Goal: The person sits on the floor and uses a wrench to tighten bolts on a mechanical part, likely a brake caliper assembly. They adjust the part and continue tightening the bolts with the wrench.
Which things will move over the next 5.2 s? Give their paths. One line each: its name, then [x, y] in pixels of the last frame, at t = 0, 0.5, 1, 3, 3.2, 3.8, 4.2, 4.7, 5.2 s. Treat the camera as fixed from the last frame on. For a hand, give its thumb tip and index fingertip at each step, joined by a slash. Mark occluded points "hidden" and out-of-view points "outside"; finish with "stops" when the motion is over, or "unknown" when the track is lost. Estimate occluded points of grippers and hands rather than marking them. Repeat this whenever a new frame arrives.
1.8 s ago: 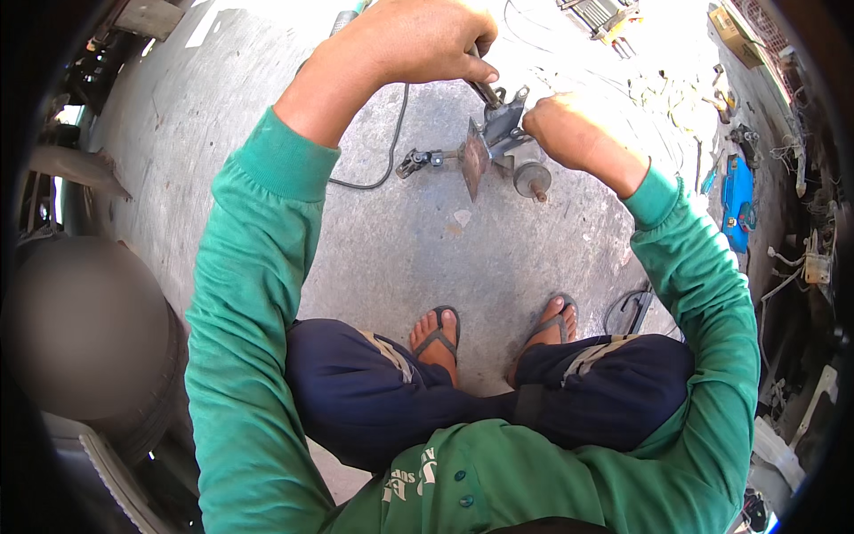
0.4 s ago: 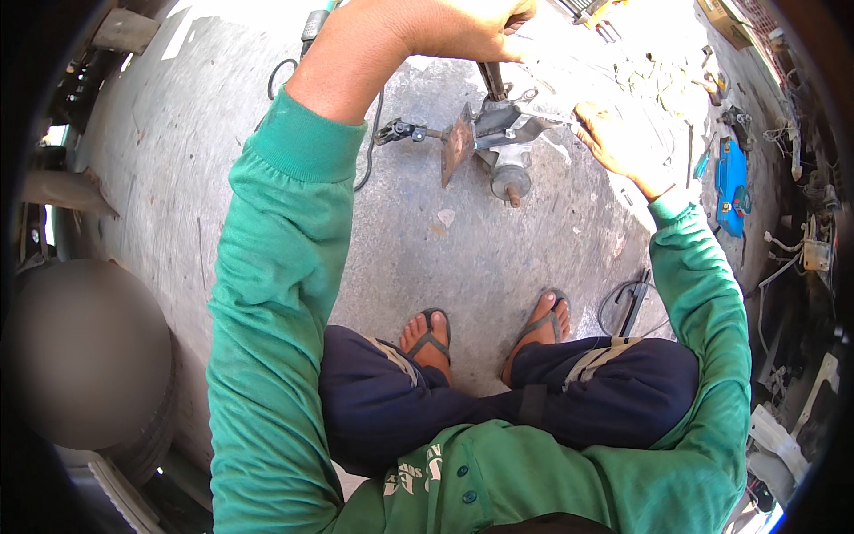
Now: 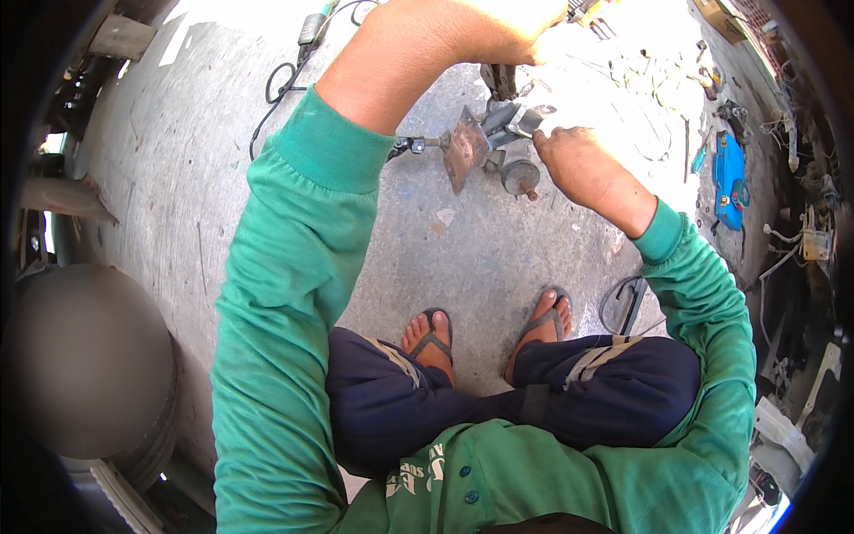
silver combination wrench: [524, 133] [542, 135] [572, 124] [592, 232] [592, 232] [592, 232] [590, 221] [595, 196] [571, 156]
locking pliers: [499, 79] [502, 97] [501, 92] [520, 137] [451, 175] [405, 217] [423, 168] [458, 91] [454, 88]
metal mechanical assembly with black bracket: [495, 139] [494, 143] [499, 140] [528, 161] [493, 172] [470, 179] [496, 175] [514, 168] [511, 170]
small dark bolt: hidden hidden hidden [628, 185] [612, 163] [605, 182] [623, 192] [623, 192] hidden
left hand: [557, 24]/[546, 8] [536, 59]/[536, 33] [551, 35]/[552, 17] [471, 184]/[482, 140] [402, 256]/[435, 184] [376, 289]/[372, 215] [344, 208]/[394, 151] [396, 68]/[436, 39] [279, 73]/[277, 39]
right hand: [558, 156]/[551, 147] [573, 137]/[570, 131] [576, 120]/[577, 120] [625, 179]/[624, 186] [611, 161]/[610, 165] [597, 187]/[603, 189] [590, 235]/[598, 231] [596, 210]/[595, 206] [578, 173]/[570, 156]

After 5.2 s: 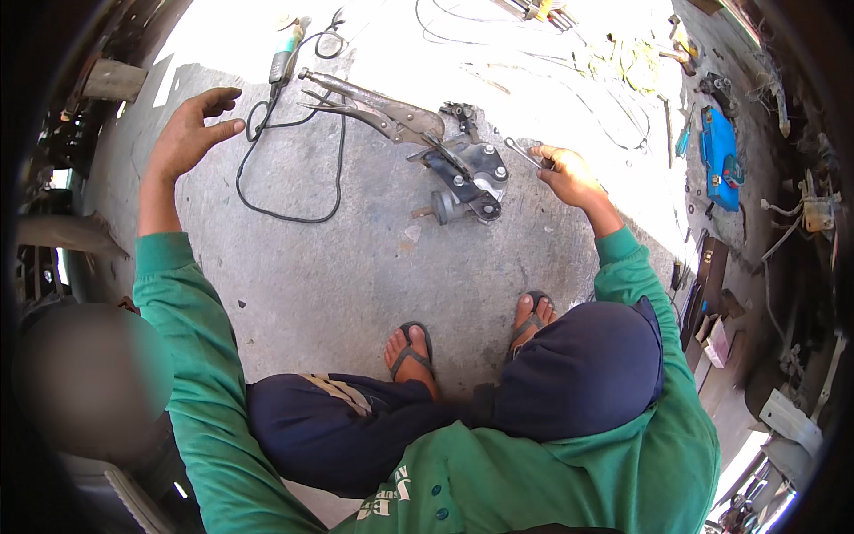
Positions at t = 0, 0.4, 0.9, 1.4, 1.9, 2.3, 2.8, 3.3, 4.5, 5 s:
silver combination wrench: [531, 158] [505, 160] [479, 92] [516, 144] [521, 170] [533, 164] [531, 163] [495, 84] [397, 204] [428, 188]
left hand: [238, 124]/[234, 93] [256, 155]/[253, 149] [280, 134]/[275, 128] [318, 89]/[318, 91] [310, 35]/[335, 40] [311, 42]/[336, 43] [289, 60]/[308, 63] [285, 75]/[294, 80] [402, 210]/[399, 204] [415, 194]/[412, 185]
right hand: [543, 174]/[535, 157] [529, 170]/[514, 166] [496, 109]/[490, 97] [524, 151]/[524, 143] [515, 173]/[514, 169] [525, 161]/[529, 165] [530, 167]/[531, 172] [507, 100]/[504, 88] [372, 37]/outside unknown

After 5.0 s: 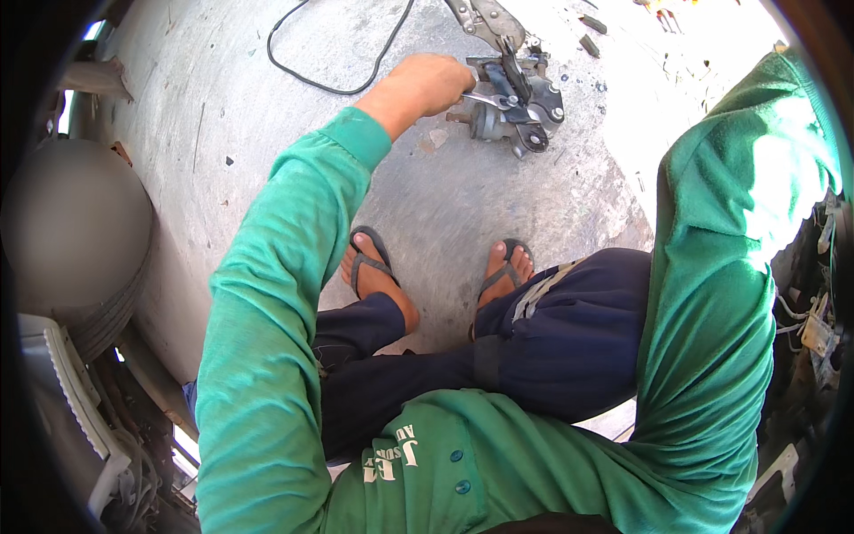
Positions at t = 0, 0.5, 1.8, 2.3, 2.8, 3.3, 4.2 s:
silver combination wrench: [475, 96] [481, 74] [482, 80] [502, 142] [469, 95] [478, 75] [501, 135]
left hand: [457, 97]/[457, 89] [466, 76]/[468, 75] [461, 68]/[475, 68] [513, 147]/[501, 135] [443, 89]/[464, 85] [456, 65]/[471, 65] [504, 154]/[496, 134]

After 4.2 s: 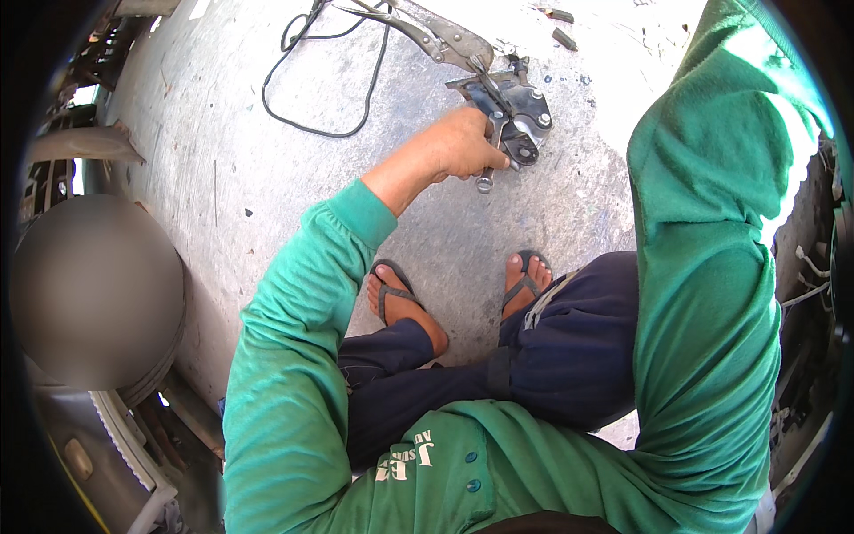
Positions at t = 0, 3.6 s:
silver combination wrench: [491, 152] [468, 124]
left hand: [497, 171]/[487, 152] [442, 135]/[468, 108]

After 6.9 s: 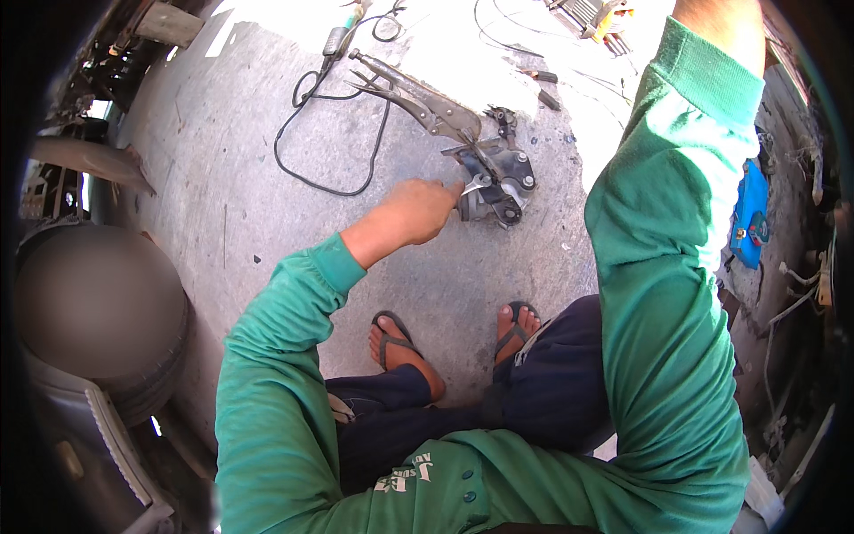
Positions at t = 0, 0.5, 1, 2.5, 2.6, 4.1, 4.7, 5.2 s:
silver combination wrench: [466, 190] [456, 181] [474, 217] [450, 188] [453, 187] [483, 218] [454, 189] [494, 217]
left hand: [436, 210]/[458, 184] [438, 187]/[464, 160] [489, 220]/[484, 213] [424, 29]/[438, 43] [428, 29]/[443, 44] [431, 23]/[436, 38] stops

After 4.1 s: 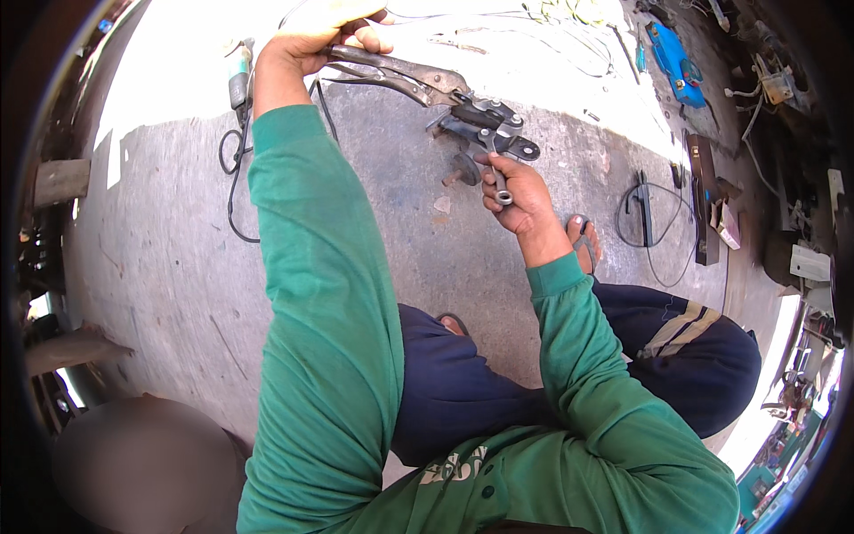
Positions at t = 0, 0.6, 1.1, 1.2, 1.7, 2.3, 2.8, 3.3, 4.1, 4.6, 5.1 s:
silver combination wrench: [496, 170] [450, 160] [511, 162] [481, 172] [448, 159] [459, 169] [520, 152] [454, 163] [577, 132] [569, 73] [556, 17]
locking pliers: [406, 77] [408, 78] [408, 78] [408, 79] [407, 78] [408, 79] [405, 76] [409, 77] [412, 76] [435, 82] [435, 82]
left hand: [378, 2]/[382, 18] [372, 2]/[376, 18] [370, 8]/[379, 19] [369, 9]/[377, 21] [370, 9]/[378, 22] [368, 9]/[377, 23] [368, 7]/[377, 20] [374, 3]/[380, 19] [395, 16]/[385, 24] [437, 48]/[420, 42] [416, 169]/[392, 152]
right hand: [491, 157]/[477, 161] [449, 154]/[439, 157] [508, 157]/[497, 155] [478, 166]/[472, 164] [452, 153]/[441, 157] [454, 164]/[447, 168] [516, 146]/[495, 147] [450, 158]/[441, 164] [570, 134]/[562, 140] unknown

